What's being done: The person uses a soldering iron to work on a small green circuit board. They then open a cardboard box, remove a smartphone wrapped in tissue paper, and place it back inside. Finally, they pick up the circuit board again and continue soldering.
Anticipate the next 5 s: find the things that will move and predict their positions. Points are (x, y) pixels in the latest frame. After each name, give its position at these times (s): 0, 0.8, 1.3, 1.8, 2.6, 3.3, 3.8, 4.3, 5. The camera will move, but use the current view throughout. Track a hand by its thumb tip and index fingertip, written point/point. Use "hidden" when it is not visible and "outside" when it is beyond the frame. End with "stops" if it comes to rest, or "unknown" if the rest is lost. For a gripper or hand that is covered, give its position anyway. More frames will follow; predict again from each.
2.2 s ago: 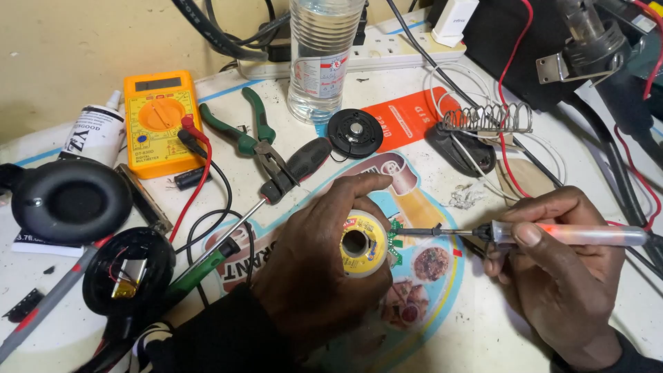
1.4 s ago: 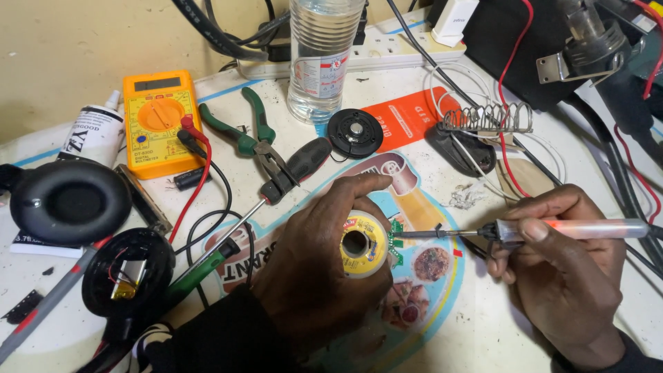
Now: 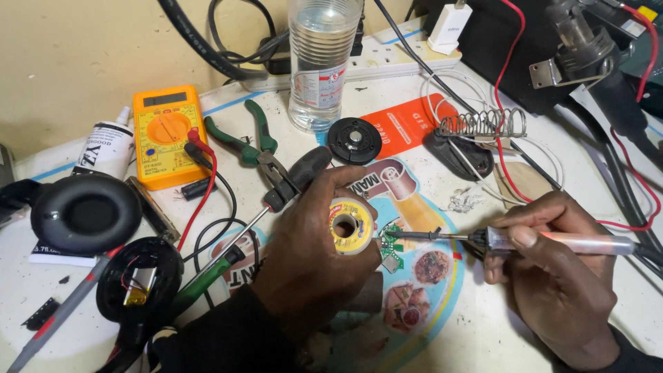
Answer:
soldering iron with clear handle: (515, 240) (513, 242) (513, 242) (514, 241) (517, 243) (519, 244) (520, 241) (547, 240) (585, 242)
left hand: (371, 244)/(367, 176) (371, 247)/(368, 175) (376, 248)/(369, 173) (362, 229)/(353, 161) (385, 255)/(380, 233) (383, 254)/(380, 234) (384, 250)/(379, 233) (383, 251)/(379, 230) (378, 228)/(374, 210)
right hand: (522, 235)/(506, 233) (521, 238)/(505, 232) (523, 236)/(508, 230) (523, 239)/(509, 234) (532, 246)/(507, 234) (538, 246)/(512, 232) (540, 246)/(513, 229) (532, 235)/(548, 223) (589, 237)/(580, 223)

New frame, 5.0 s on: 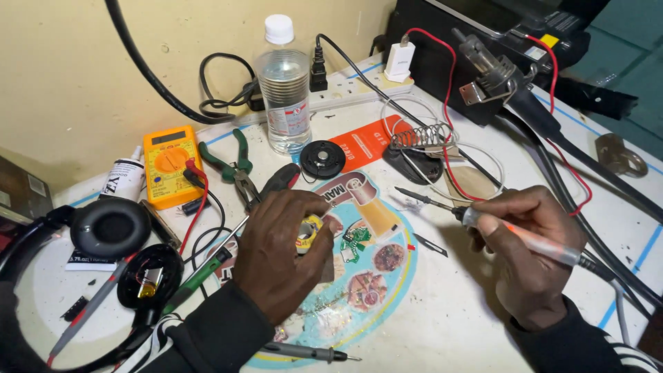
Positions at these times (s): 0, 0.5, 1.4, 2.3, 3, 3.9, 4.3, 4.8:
soldering iron with clear handle: (487, 224) (532, 206) (519, 172) (588, 174) (499, 151) stops
solder spool with yellow label: (308, 233) (306, 237) (308, 242) hidden hidden (298, 231) (211, 210) (178, 209)
left hand: (329, 224)/(327, 211) (337, 228)/(331, 218) (287, 216)/(272, 248) (348, 251)/(347, 244) (337, 243)/(342, 234) (318, 243)/(313, 205) (241, 205)/(234, 173) (207, 208)/(209, 182)
right hand: (487, 219)/(485, 209) (529, 193)/(525, 203) (518, 155)/(523, 173) (607, 164)/(604, 166) (466, 190)/(470, 181) (364, 238)/(367, 242) (365, 236)/(363, 235) (334, 288)/(334, 257)

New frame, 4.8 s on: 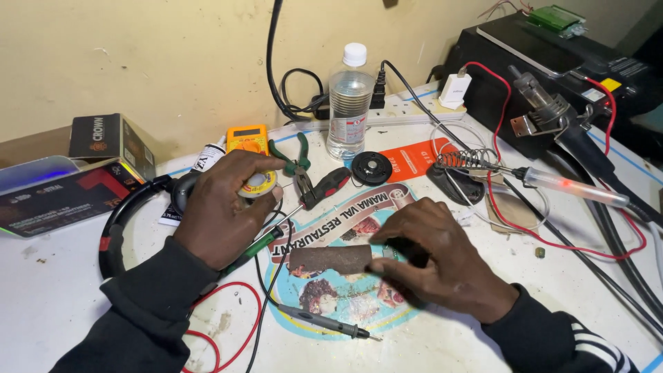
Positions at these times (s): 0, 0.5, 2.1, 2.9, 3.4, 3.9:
solder spool with yellow label: (257, 183) (259, 185) (271, 203) (310, 214) stops
brown sandpaper strip: (329, 260) (329, 263) (345, 223) (344, 245) stops
black Crown cardboard box: (73, 178) (73, 178) (73, 178) hidden hidden (41, 124)
left hand: (279, 186)/(283, 166) (282, 191)/(284, 168) (286, 199)/(282, 201) unknown
right hand: (372, 268)/(374, 245) (356, 266)/(360, 259) (375, 240)/(372, 225) (387, 237)/(380, 227) (397, 228)/(395, 224) (400, 227)/(395, 220)

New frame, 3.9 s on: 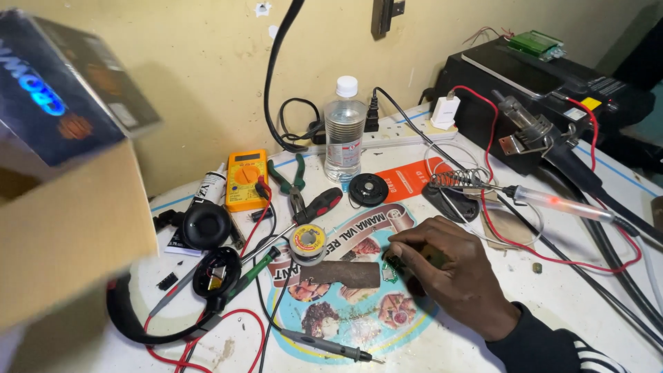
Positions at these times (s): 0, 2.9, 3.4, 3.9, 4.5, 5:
black Crown cardboard box: (57, 171) hidden (54, 242) stops
yellow cardboard box: hidden (138, 217) (311, 271) (296, 278) (277, 263) (296, 258)
bundle of smartphones, tissue and white foam: hidden (40, 113) (341, 282) (341, 274) (323, 269) (291, 266)
left hand: (65, 178)/(97, 128) (50, 122)/(35, 130) outside/(325, 372) (352, 370)/(356, 236) (282, 276)/(324, 203) (280, 301)/(288, 203)
right hand: (396, 251)/(391, 244) (416, 234)/(379, 216) (403, 262)/(381, 219) (386, 278)/(384, 213) (359, 309)/(360, 277) (362, 305)/(363, 285)

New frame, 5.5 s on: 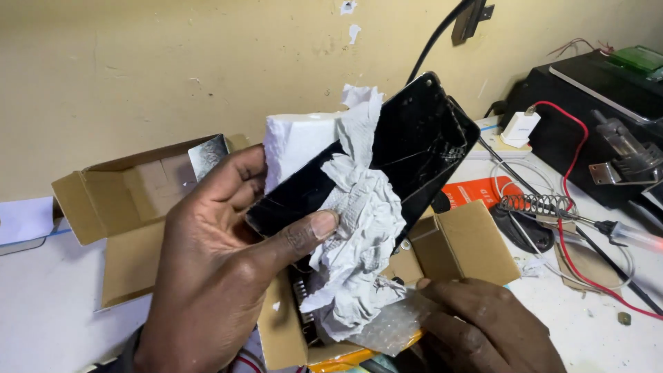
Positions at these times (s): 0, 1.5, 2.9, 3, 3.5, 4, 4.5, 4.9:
yellow cardboard box: (388, 285) (363, 322) (379, 273) (383, 278) (394, 296) (403, 301) (408, 299) (397, 304)
bundle of smartphones, tissue and white foam: (357, 186) (365, 218) (326, 175) (329, 175) (344, 194) (358, 201) (355, 202) (341, 201)
bubble wrap packet: (388, 326) (445, 311) (413, 356) hidden hidden hidden hidden hidden
left hand: (333, 224)/(311, 152) (349, 255)/(303, 151) (295, 216)/(269, 143) (302, 219)/(274, 142) (334, 234)/(282, 143) (347, 245)/(289, 153) (346, 243)/(286, 150) (336, 234)/(274, 156)
right hand: (440, 327)/(424, 284) (461, 319)/(468, 255) (422, 341)/(403, 306) (410, 343)/(374, 319) (379, 345)/(374, 317) (395, 317)/(395, 297) (399, 335)/(385, 329) outside/(376, 372)

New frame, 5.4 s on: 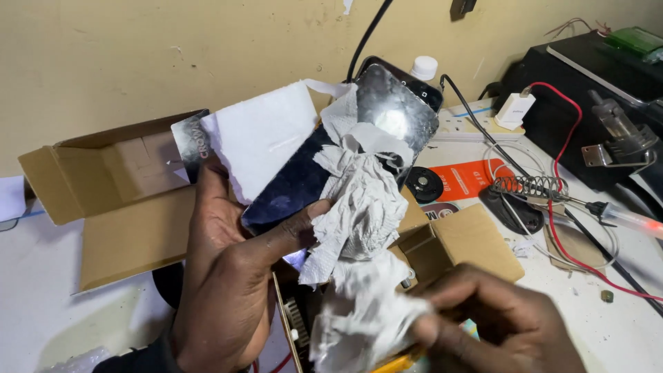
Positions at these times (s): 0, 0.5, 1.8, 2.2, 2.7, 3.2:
bundle of smartphones, tissue and white foam: (334, 171) (314, 159) (372, 276) (367, 297) (366, 306) (362, 310)
bubble wrap packet: hidden (483, 234) (451, 342) (442, 371) (439, 302) hidden
left hand: (325, 210)/(264, 123) (305, 207)/(248, 113) (336, 305)/(374, 205) (388, 327)/(353, 248) (389, 348)/(367, 234) (385, 319)/(344, 206)
right hand: (417, 326)/(424, 315) (512, 239)/(520, 239) (419, 273)/(437, 267) (440, 311)/(422, 294) (460, 305)/(411, 264) (433, 290)/(415, 265)

